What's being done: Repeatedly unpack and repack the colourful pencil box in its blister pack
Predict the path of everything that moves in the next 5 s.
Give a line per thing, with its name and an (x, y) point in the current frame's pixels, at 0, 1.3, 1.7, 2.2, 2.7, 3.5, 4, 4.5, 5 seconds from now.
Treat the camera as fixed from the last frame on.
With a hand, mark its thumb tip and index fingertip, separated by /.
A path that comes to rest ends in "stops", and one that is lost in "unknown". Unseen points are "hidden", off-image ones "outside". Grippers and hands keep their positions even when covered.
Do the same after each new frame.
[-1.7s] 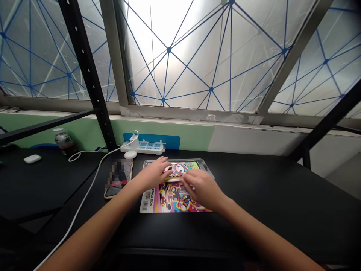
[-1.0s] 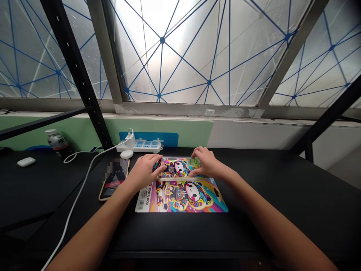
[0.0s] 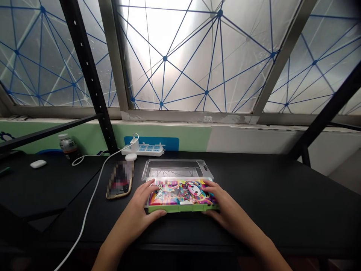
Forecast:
colourful pencil box: (182, 196) (184, 193) (187, 194) (185, 192) (184, 191) (184, 194) (184, 193) (174, 167) (175, 167)
left hand: (161, 209)/(161, 188) (160, 204)/(155, 184) (160, 199)/(158, 187) (159, 204)/(155, 178) (158, 201)/(154, 175) (153, 193)/(153, 180) (151, 195)/(151, 181) (160, 178)/(154, 164) (183, 173)/(174, 161)
right hand: (207, 209)/(203, 191) (215, 205)/(213, 188) (218, 190)/(220, 200) (189, 187)/(191, 185) (180, 178)/(183, 176) (218, 203)/(211, 184) (217, 204)/(213, 185) (196, 168)/(194, 159) (184, 198)/(180, 187)

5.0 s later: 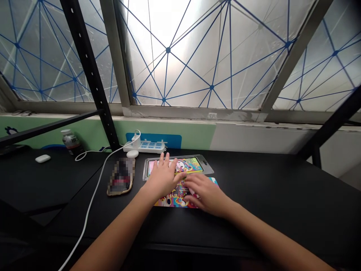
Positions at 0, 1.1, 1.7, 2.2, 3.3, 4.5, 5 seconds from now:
colourful pencil box: (177, 166) (170, 163) (170, 169) (170, 168) (186, 177) (187, 159) (183, 170)
printed cardboard backing card: (185, 193) (213, 186) (228, 181) (233, 180) (227, 182) (190, 170) (188, 180)
clear plastic blister tray: (178, 167) (169, 161) (171, 167) (172, 167) (184, 174) (185, 156) (183, 168)
left hand: (185, 172)/(176, 159) (175, 162)/(176, 159) (178, 171)/(176, 165) (178, 172)/(177, 164) (166, 149)/(171, 152) (175, 161)/(174, 160) (183, 176)/(178, 169)
right hand: (185, 198)/(182, 187) (207, 166)/(217, 172) (209, 166)/(214, 172) (215, 165)/(220, 171) (213, 172)/(214, 171) (199, 162)/(204, 163) (197, 184)/(183, 172)

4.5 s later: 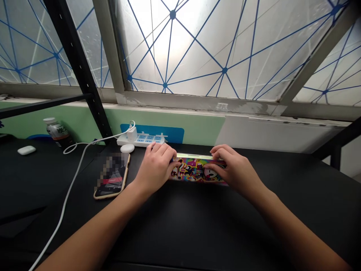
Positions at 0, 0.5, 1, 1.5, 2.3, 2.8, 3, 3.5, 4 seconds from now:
colourful pencil box: (192, 158) (187, 171) (187, 168) (185, 170) hidden hidden hidden (176, 167) (179, 161)
printed cardboard backing card: (195, 171) (191, 182) (192, 174) (187, 164) (185, 172) (206, 173) (216, 174) (260, 181) (197, 215)
clear plastic blister tray: (192, 158) (188, 172) (190, 170) (186, 169) (181, 174) (180, 171) (180, 170) (179, 168) (183, 162)
left hand: (178, 160)/(176, 159) (186, 180)/(180, 169) (184, 185)/(182, 154) (180, 179)/(173, 168) (187, 191)/(179, 158) (185, 182)/(177, 154) (183, 178)/(175, 153) (173, 170)/(169, 156) (173, 163)/(172, 156)
right hand: (207, 163)/(213, 164) (202, 189)/(186, 174) (200, 175)/(199, 158) (199, 177)/(195, 169) (202, 202)/(191, 172) (180, 196)/(177, 166) (198, 192)/(191, 168) (252, 183)/(233, 165) (179, 226)/(165, 209)

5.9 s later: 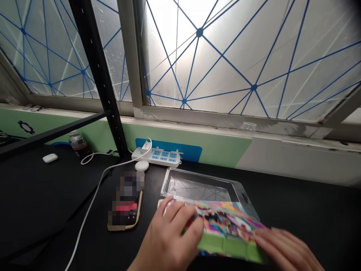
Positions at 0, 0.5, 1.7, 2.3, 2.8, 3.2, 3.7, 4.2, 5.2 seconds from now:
colourful pencil box: (217, 230) (220, 258) (228, 249) (217, 243) (216, 243) (218, 238) (225, 246) (223, 242) (195, 184)
left hand: (197, 229)/(200, 220) outside/(184, 224) (183, 246)/(176, 218) (180, 242)/(173, 215) (178, 253)/(173, 209) (170, 253)/(176, 214) (177, 246)/(176, 214) (169, 242)/(170, 212) (175, 192)/(171, 177)
right hand: (265, 253)/(255, 239) outside/(251, 246) (273, 266)/(278, 242) (223, 256)/(220, 228) (214, 220)/(210, 220) (230, 240)/(228, 235) outside/(262, 240) (273, 262)/(259, 220) (223, 192)/(216, 180)

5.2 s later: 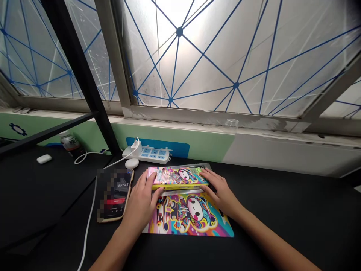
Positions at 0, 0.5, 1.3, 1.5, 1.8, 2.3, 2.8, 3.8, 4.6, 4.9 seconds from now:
colourful pencil box: (178, 178) (181, 179) (170, 178) (170, 178) (171, 182) (172, 186) (173, 186) (199, 197) (201, 185) (201, 181)
printed cardboard backing card: (187, 214) (185, 215) (204, 236) (205, 245) (230, 206) (241, 204) (257, 203) (247, 209) (203, 196) (203, 194)
clear plastic blister tray: (178, 175) (184, 180) (172, 179) (172, 179) (172, 183) (173, 187) (174, 188) (199, 199) (201, 186) (202, 181)
left hand: (159, 187)/(157, 173) (185, 180)/(180, 167) unknown
right hand: (204, 185)/(199, 174) (185, 239)/(179, 208) (200, 214)/(207, 212) (200, 215)/(210, 217) (219, 188)/(230, 196) (218, 186)/(222, 189) (230, 185)/(237, 188) (231, 198)/(227, 187) (198, 188)/(199, 180) (217, 193)/(225, 189)

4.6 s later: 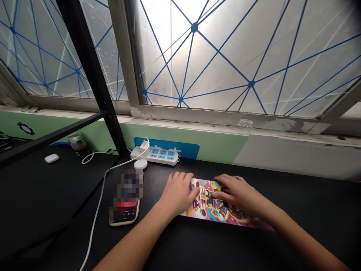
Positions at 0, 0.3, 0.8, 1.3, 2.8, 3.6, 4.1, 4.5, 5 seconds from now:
colourful pencil box: (218, 190) (218, 185) (210, 197) (205, 196) hidden hidden (201, 191) (196, 186) (198, 184)
printed cardboard backing card: (220, 202) (221, 199) (211, 206) (207, 201) (206, 194) (223, 195) (264, 207) (300, 213) (209, 234)
clear plastic blister tray: (217, 190) (218, 185) (209, 195) (206, 197) (204, 194) (201, 192) (202, 191) (200, 188) (201, 185)
left hand: (199, 187)/(195, 178) (204, 191)/(200, 184) (188, 197)/(197, 185) (208, 212)/(198, 189) (215, 216)/(202, 182) (209, 206)/(197, 171) (205, 198)/(196, 174) (193, 189)/(185, 171) (192, 185)/(186, 170)
right hand: (213, 192)/(213, 183) (235, 198)/(243, 194) (231, 201)/(228, 204) (217, 219)/(221, 215) (213, 211)/(208, 191) (224, 215)/(220, 192) (246, 218)/(235, 197) (294, 221)/(272, 197) (189, 258)/(178, 230)

